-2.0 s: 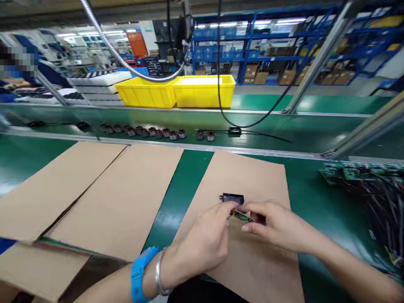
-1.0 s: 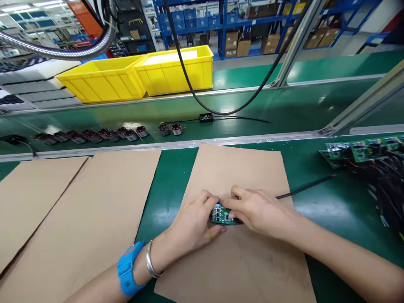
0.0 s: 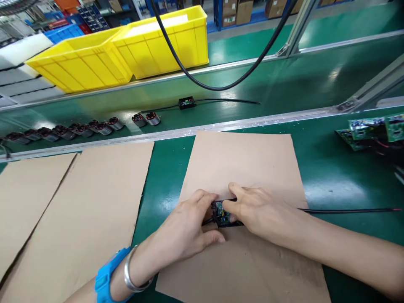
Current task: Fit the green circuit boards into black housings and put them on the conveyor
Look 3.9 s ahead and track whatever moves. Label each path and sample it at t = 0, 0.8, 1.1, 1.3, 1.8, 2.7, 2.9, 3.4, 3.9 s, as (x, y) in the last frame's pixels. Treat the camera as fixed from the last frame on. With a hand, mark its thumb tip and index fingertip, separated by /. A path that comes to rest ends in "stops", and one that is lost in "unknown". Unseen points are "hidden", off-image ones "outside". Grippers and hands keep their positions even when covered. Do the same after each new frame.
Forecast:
green circuit board with cables: (222, 213) (225, 214) (223, 212) (223, 213) (239, 215) (240, 213) stops
black plastic housing: (225, 222) (228, 222) (226, 224) (227, 223) (242, 222) (241, 216) (241, 215) (242, 217) (244, 216)
left hand: (220, 235)/(220, 199) (204, 222)/(211, 223) (208, 216)/(212, 222) (208, 216)/(210, 222) (229, 231)/(242, 223) (223, 232)/(237, 225) (222, 233)/(238, 222) (224, 235)/(240, 226) (228, 235)/(238, 229)
right hand: (238, 209)/(233, 213) (235, 206)/(234, 213) (220, 213)/(224, 204) (220, 207)/(223, 204) (242, 232)/(238, 211) (257, 213)/(269, 225) (257, 211)/(267, 220) (261, 209)/(260, 213) (260, 211)/(258, 215)

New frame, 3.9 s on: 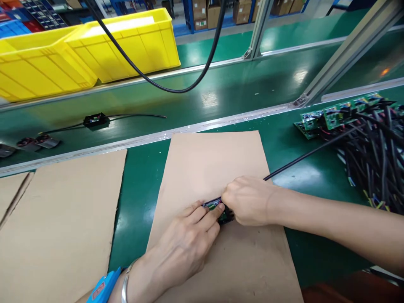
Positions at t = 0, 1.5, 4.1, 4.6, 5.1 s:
green circuit board with cables: (219, 210) (186, 150) hidden hidden (39, 125)
black plastic housing: (221, 214) (186, 150) hidden hidden (40, 126)
left hand: (207, 236)/(217, 227) (130, 164)/(133, 164) outside outside unknown
right hand: (235, 206)/(235, 210) (240, 132)/(233, 133) unknown

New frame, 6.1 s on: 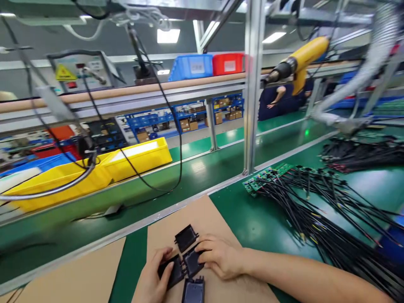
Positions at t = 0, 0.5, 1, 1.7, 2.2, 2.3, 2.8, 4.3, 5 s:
black plastic housing: (194, 292) (194, 292) (194, 292) (194, 292) (194, 292) (194, 292) (194, 292) (185, 283) (187, 276)
black plastic housing: (173, 271) (174, 266) (175, 260) stops
black plastic housing: (193, 263) (201, 242) stops
green circuit board with cables: (260, 180) (268, 177) (290, 154) (211, 186) (172, 191) (184, 219) (208, 266) (213, 259) (194, 257)
green circuit board with cables: (256, 183) (262, 181) (273, 165) (209, 189) (181, 208) (190, 245) (215, 283) (218, 293) (218, 293)
green circuit board with cables: (252, 187) (256, 183) (261, 174) (208, 194) (187, 232) (195, 279) (221, 302) (225, 302) (225, 302)
green circuit board with cables: (249, 189) (251, 186) (250, 181) (207, 199) (191, 253) outside outside outside outside
right hand: (207, 269)/(200, 267) (259, 186)/(262, 173) (276, 188)/(277, 187) (241, 205)/(234, 201) (233, 224)/(241, 221) (242, 247)/(243, 234) (216, 259)/(214, 261) (217, 262)/(227, 276) (203, 254)/(208, 259)

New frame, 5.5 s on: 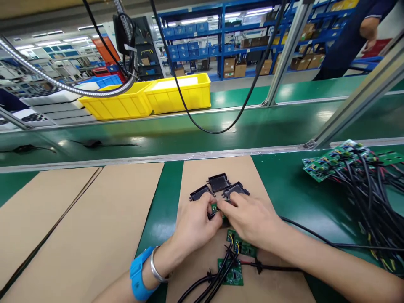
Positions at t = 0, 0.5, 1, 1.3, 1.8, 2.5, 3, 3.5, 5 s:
black plastic housing: (218, 217) (220, 219) (219, 218) (220, 217) (222, 218) (226, 213) (223, 214) (222, 211) (221, 205)
green circuit board with cables: (215, 208) (217, 212) (216, 209) (219, 208) (222, 212) (226, 210) (222, 209) (220, 206) (220, 201)
left hand: (218, 214)/(216, 209) (213, 228)/(214, 207) (209, 226)/(212, 208) (204, 218)/(210, 220) (202, 221)/(208, 223) (212, 234)/(223, 225) (217, 224)/(224, 221) (217, 227)/(222, 223) (215, 228)/(228, 210)
right hand: (230, 214)/(220, 206) (227, 214)/(224, 213) (226, 216)/(227, 216) (227, 214)/(228, 216) (226, 216)/(226, 217) (229, 222)/(229, 208) (235, 219)/(231, 212) (233, 227)/(224, 206) (242, 210)/(240, 218)

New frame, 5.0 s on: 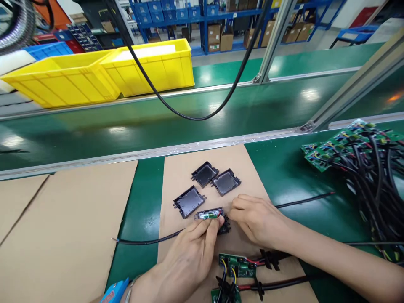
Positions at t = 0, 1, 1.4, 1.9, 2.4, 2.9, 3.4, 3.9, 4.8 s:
black plastic housing: (213, 221) (100, 151) stops
black plastic housing: (189, 201) (189, 201) (199, 214) (218, 228) (218, 228) (217, 230) (212, 230) stops
green circuit board with cables: (211, 217) (100, 151) stops
green circuit board with cables: (236, 262) (236, 262) (236, 262) (225, 248) (210, 229) (224, 216) (213, 226) (211, 229) (213, 232)
left hand: (207, 245)/(221, 220) (176, 180)/(176, 173) (188, 230)/(188, 212) (227, 257)/(224, 257) (222, 233)/(213, 230) (216, 240)/(214, 214) (204, 245)/(211, 216) (205, 247)/(209, 218) (207, 247)/(207, 224)
right hand: (239, 217)/(237, 225) (254, 138)/(252, 136) (242, 195)/(245, 195) (251, 242)/(256, 257) (226, 230)/(221, 226) (226, 214)/(225, 213) (218, 218)/(219, 221) (218, 219)/(218, 226) (214, 221)/(214, 224)

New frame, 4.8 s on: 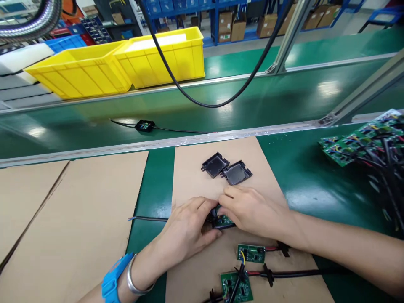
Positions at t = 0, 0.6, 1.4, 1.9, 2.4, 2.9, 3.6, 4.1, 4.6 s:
left hand: (216, 232)/(217, 211) (218, 233)/(219, 206) (217, 231)/(218, 209) (218, 235)/(219, 206) (203, 221)/(208, 229) (198, 228)/(209, 221) (219, 235)/(235, 223) (213, 236)/(230, 229) (218, 234)/(229, 227)
right hand: (224, 208)/(223, 211) (229, 208)/(226, 214) (231, 210)/(227, 217) (225, 220)/(227, 220) (223, 215)/(226, 220) (216, 219)/(217, 209) (256, 220)/(257, 223) (245, 212)/(239, 221) (240, 223)/(246, 230)

